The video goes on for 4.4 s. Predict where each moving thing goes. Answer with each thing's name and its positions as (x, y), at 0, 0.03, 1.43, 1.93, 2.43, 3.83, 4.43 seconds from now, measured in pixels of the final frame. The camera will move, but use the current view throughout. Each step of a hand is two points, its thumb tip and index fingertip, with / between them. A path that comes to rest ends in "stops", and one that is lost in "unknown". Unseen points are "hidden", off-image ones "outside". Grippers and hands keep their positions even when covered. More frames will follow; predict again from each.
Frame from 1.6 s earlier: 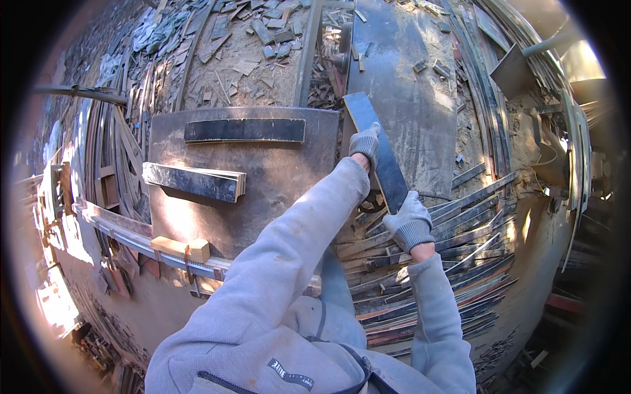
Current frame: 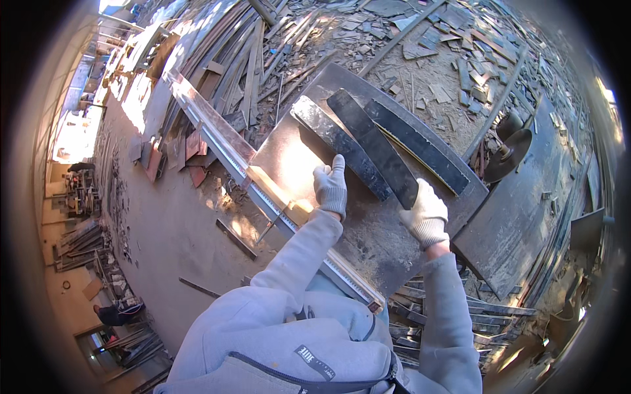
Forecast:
bundle of dark plywood strips: (375, 146) (369, 139) (486, 293) (490, 300) (484, 262) (503, 228) (492, 254)
left hand: (348, 157)/(334, 168) (336, 153)/(325, 169) (493, 307)/(497, 296) (500, 308)/(500, 304) (485, 235)/(475, 235) (501, 200)/(486, 201) (492, 220)/(485, 230)
right hand: (403, 212)/(422, 187) (397, 199)/(416, 173) (415, 322)/(448, 312) (420, 331)/(451, 323) (446, 304)/(462, 304) (473, 270)/(491, 268) (460, 299)/(479, 292)

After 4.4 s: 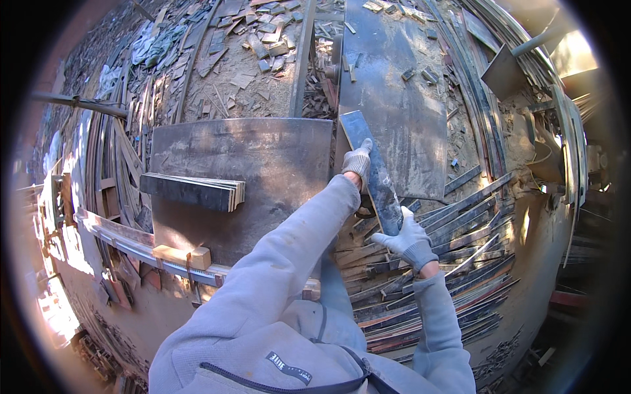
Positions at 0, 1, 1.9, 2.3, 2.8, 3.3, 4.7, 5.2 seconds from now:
bundle of dark plywood strips: (374, 171) (371, 148) (266, 196) (182, 156) (191, 169) (194, 164) stops
bundle of long dark plywood strips: hidden hidden hidden hidden (392, 219) (392, 219) (395, 217) (409, 255)
left hand: (366, 140)/(370, 153) (360, 120)/(360, 131) (258, 183)/(257, 186) (193, 189)/(208, 195) (184, 175)/(200, 174) (305, 325)/(302, 329) (361, 223)/(360, 220) (384, 278)/(387, 263)
right hand: (378, 234)/(401, 213) (385, 212)/(406, 194) (329, 242)/(332, 209) (228, 171)/(230, 143) (218, 170)/(221, 159) (351, 307)/(351, 307) (370, 221)/(378, 228) (380, 258)/(377, 256)

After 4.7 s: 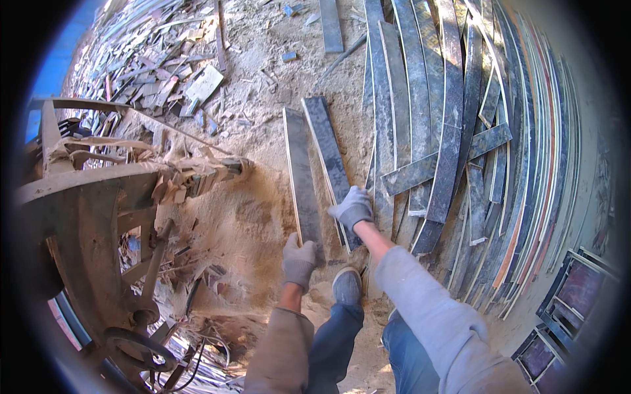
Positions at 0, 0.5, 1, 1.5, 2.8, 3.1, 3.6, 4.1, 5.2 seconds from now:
bundle of long dark plywood strips: (329, 169) (415, 234) (540, 215) outside hidden hidden hidden hidden hidden
left hand: (311, 245)/(310, 240) (430, 322)/(403, 289) (498, 187)/(480, 175) (355, 36)/(333, 72) unknown
right hand: (331, 209)/(355, 195) (390, 274)/(388, 262) (512, 355)/(511, 271) (331, 53)/(354, 38) unknown

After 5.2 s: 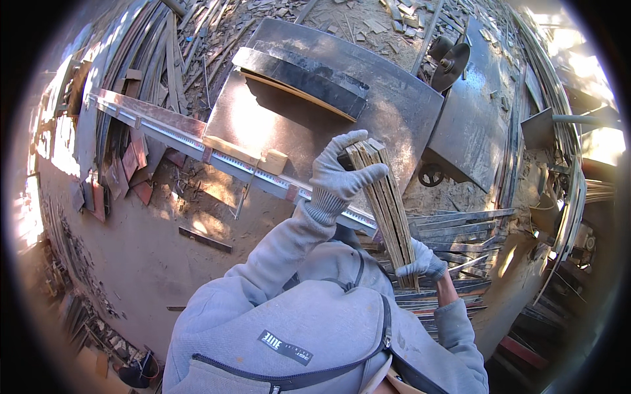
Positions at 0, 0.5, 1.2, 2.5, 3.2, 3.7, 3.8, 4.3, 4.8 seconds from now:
bundle of long dark plywood strips: (385, 209) (369, 216) (371, 223) (361, 203) (361, 206) (353, 206) (354, 210) (356, 207) (356, 205)
left hand: (382, 172)/(366, 136) (355, 161)/(346, 136) (327, 139)/(326, 136) (339, 197)/(348, 181) (331, 202)/(343, 183) (352, 216)/(360, 195) (353, 214)/(359, 195) (351, 214)/(356, 195) (349, 210)/(350, 184)
right hand: (396, 275)/(391, 242) (378, 280)/(377, 254) (383, 268)/(373, 240) (368, 218)/(373, 188) (408, 231)/(409, 222) (406, 233)/(406, 223) (406, 233)/(406, 223) (417, 229)/(416, 215) (407, 237)/(405, 222)

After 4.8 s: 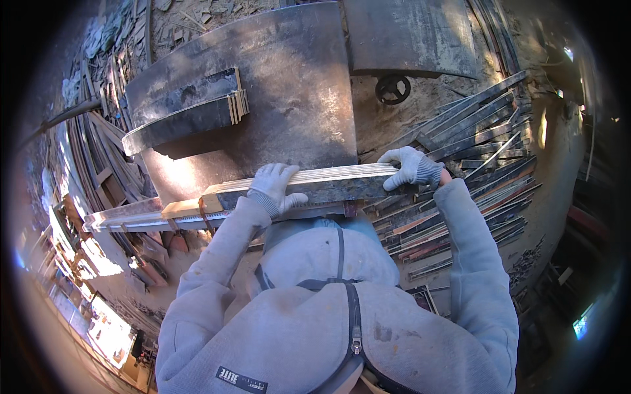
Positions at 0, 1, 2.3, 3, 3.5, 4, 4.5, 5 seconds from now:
bundle of long dark plywood strips: (311, 186) (288, 36) (293, 16) (301, 21) (300, 21) (301, 13) outside outside
sliding metal saw table with ruler fence: (251, 103) (251, 103) (251, 103) (251, 103) (251, 103) (256, 99) (249, 74) (249, 63)
left hand: (305, 196)/(295, 167) (247, 52)/(242, 42) (215, 54)/(212, 29) (226, 51)/(224, 29) (230, 52)/(227, 26) (228, 46)/(225, 19) (225, 25)/(223, 4) (225, 13)/outside
right hand: (387, 190)/(383, 168) (299, 32)/(296, 23) (278, 22)/(276, 13) (294, 29)/(290, 11) (294, 25)/(293, 9) (291, 15)/(291, 2) outside outside

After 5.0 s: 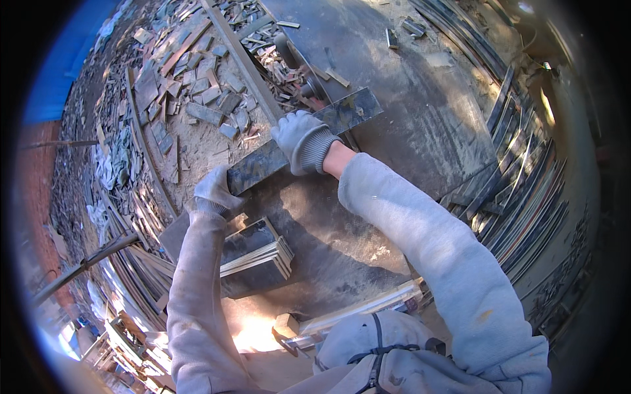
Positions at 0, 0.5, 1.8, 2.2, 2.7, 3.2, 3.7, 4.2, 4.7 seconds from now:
bundle of long dark plywood strips: (302, 139) (294, 132) (316, 197) (318, 200) (313, 196) (349, 259) (439, 259) (396, 290) (371, 310)
sliding metal saw table with ruler fence: (294, 236) (286, 231) (317, 269) (311, 269) (311, 271) (314, 302) stops
small plywood offcuts: hidden hidden (345, 92) (348, 72) (376, 11) hidden hidden hidden hidden
left hand: (246, 193)/(234, 169) (244, 183)/(229, 158) (278, 237)/(261, 217) (278, 238)/(261, 215) (274, 233)/(258, 213) (258, 270)/(259, 253) (425, 291)/(407, 268) (391, 297)/(383, 279) (371, 313)/(367, 302)
right hand: (292, 151)/(285, 136) (288, 142)/(280, 125) (366, 143)/(366, 109) (371, 53)/(366, 51) (353, 37)/(361, 36) (347, 309)/(348, 263) (400, 325)/(405, 285) (448, 264)/(446, 247) (422, 283)/(426, 270)

